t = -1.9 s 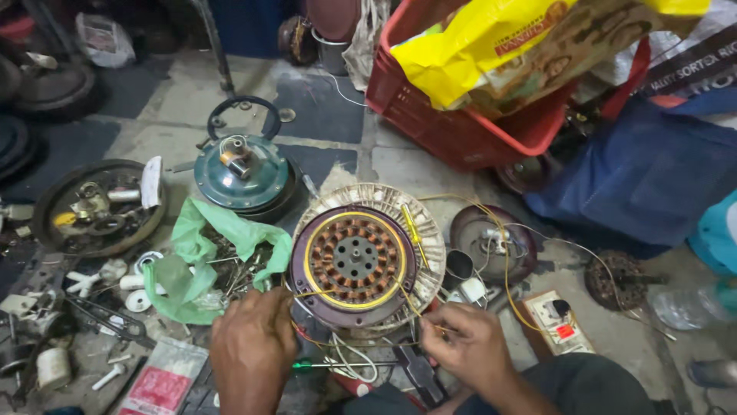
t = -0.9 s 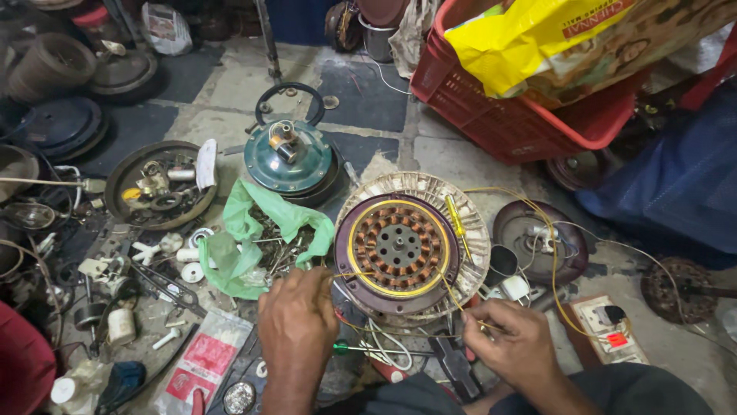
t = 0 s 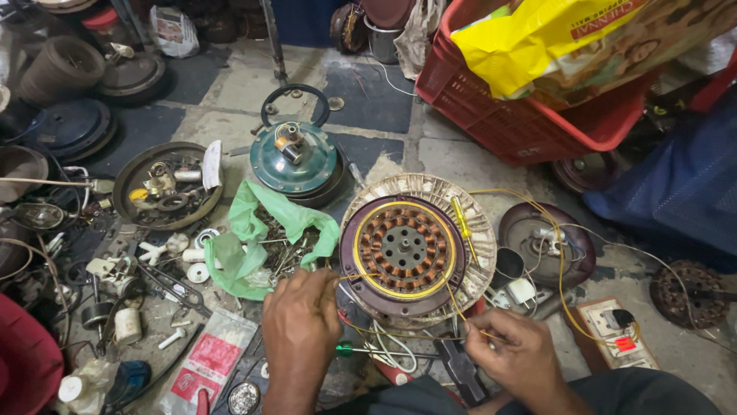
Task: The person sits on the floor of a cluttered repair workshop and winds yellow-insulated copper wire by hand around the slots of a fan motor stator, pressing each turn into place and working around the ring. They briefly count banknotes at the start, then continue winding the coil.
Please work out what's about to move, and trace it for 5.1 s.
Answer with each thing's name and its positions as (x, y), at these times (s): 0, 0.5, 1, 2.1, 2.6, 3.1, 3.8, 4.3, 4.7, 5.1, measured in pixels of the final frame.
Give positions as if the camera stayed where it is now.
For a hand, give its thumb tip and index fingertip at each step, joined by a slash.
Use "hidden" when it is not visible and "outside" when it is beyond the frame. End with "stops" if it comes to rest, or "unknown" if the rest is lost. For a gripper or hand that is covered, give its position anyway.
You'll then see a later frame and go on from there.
yellow insulated wire lead: (459, 311) (461, 311) (459, 314) (467, 305) (485, 291) (488, 275) (467, 286) stops
right hand: (468, 330)/(475, 330) (469, 329)/(473, 328) (470, 330)/(476, 330) (477, 324)/(479, 317) (502, 308)/(503, 299) (503, 294)/(496, 276) (481, 301)/(479, 287) stops

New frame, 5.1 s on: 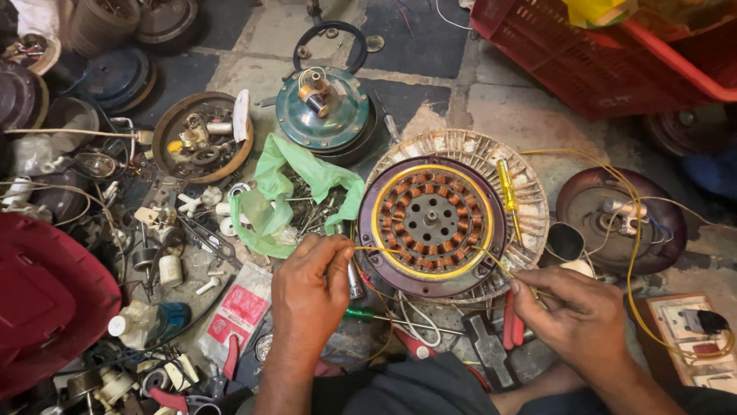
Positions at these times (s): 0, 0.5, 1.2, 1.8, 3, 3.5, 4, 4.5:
yellow tester screwdriver: (508, 191) (508, 191) (508, 191) (508, 191) (545, 200) (558, 200) (463, 324) (453, 296)
yellow insulated wire lead: (359, 248) (360, 249) (361, 250) (393, 285) (342, 215) (341, 216) (346, 240) (354, 231)
yellow insulated wire lead: (503, 269) (502, 272) (502, 271) (470, 307) (347, 222) (346, 219) (360, 241) (372, 240)
left hand: (347, 249)/(347, 244) (348, 251)/(348, 244) (347, 252)/(347, 245) (389, 292)/(397, 292) (348, 230)/(358, 224) (351, 233)/(361, 227) (370, 244)/(380, 252) (390, 241)/(400, 243)
right hand: (518, 286)/(519, 271) (515, 288)/(516, 273) (509, 288)/(512, 273) (487, 319)/(489, 299) (513, 220)/(506, 217) (509, 217)/(502, 207) (439, 315)/(447, 297) (446, 304)/(453, 286)

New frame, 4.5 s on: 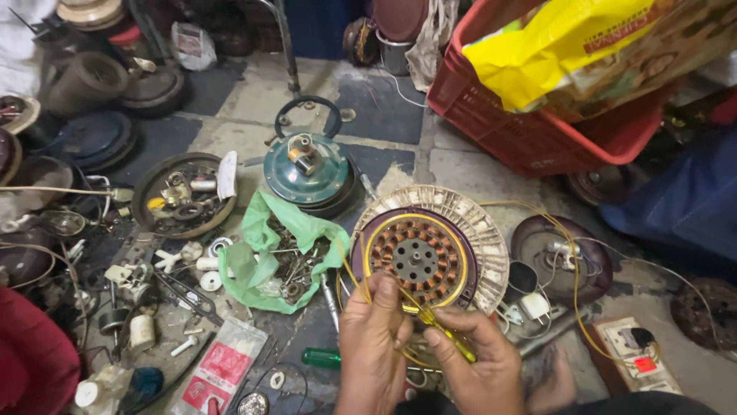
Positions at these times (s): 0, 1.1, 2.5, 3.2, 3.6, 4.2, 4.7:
yellow tester screwdriver: (440, 327) (502, 231) (492, 234) stops
yellow insulated wire lead: (350, 273) (312, 259) (331, 262) (339, 261) stops
yellow insulated wire lead: (366, 280) (323, 257) (342, 265) (347, 266) stops
left hand: (383, 280)/(391, 282) (328, 273)/(343, 276) (368, 268)/(352, 285) stops
right hand: (433, 337)/(438, 321) (481, 244)/(475, 246) (460, 261)/(460, 261) stops

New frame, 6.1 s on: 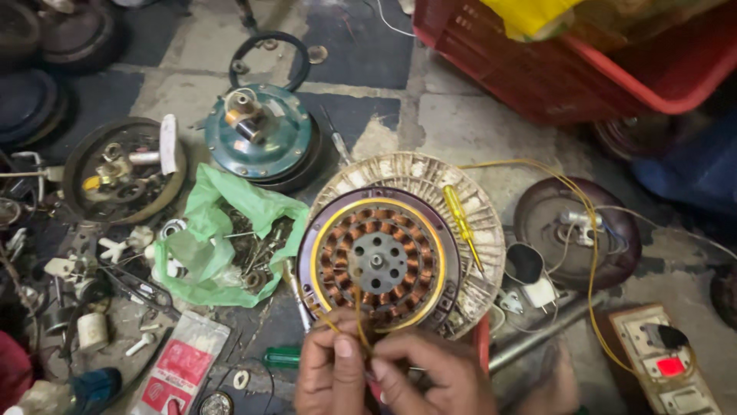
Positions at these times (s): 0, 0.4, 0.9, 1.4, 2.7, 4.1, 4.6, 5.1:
yellow insulated wire lead: (327, 322) (247, 306) (290, 298) (289, 297) (300, 298) (294, 303) (296, 301) (292, 288)
yellow insulated wire lead: (363, 334) (550, 245) (512, 247) (494, 258) (485, 278) (481, 275) stops
left hand: (337, 335)/(349, 332) (252, 319)/(249, 309) (275, 305)/(267, 306) (270, 305)/(263, 305) (283, 311)/(275, 307) (281, 314)/(272, 311) (278, 311)/(272, 306) (272, 298)/(270, 287)
right hand: (385, 361)/(385, 346) (556, 266)/(548, 239) (532, 251)/(520, 241) (512, 269)/(502, 255) (510, 292)/(504, 274) (512, 288)/(499, 269) stops

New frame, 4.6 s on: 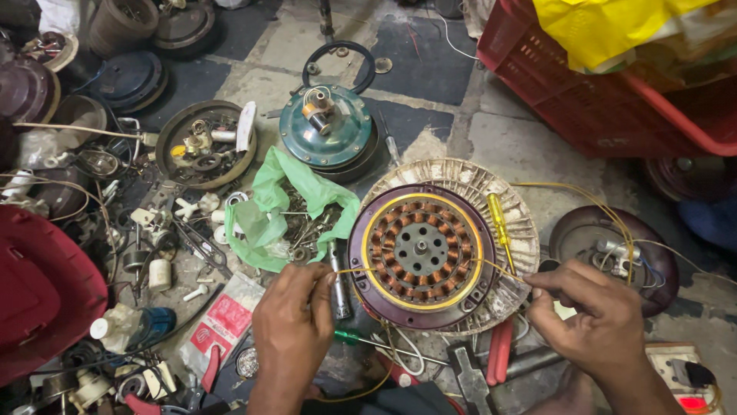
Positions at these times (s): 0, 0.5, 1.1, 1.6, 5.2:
yellow insulated wire lead: (344, 271) (342, 259) (343, 264) (341, 264) (368, 342)
left hand: (328, 276)/(324, 271) (324, 264)/(324, 254) (326, 268)/(324, 261) (324, 268)/(323, 260) (325, 342)/(336, 335)
right hand: (538, 294)/(533, 274) (540, 295)/(532, 274) (540, 294)/(535, 276) (539, 294)/(534, 275) outside

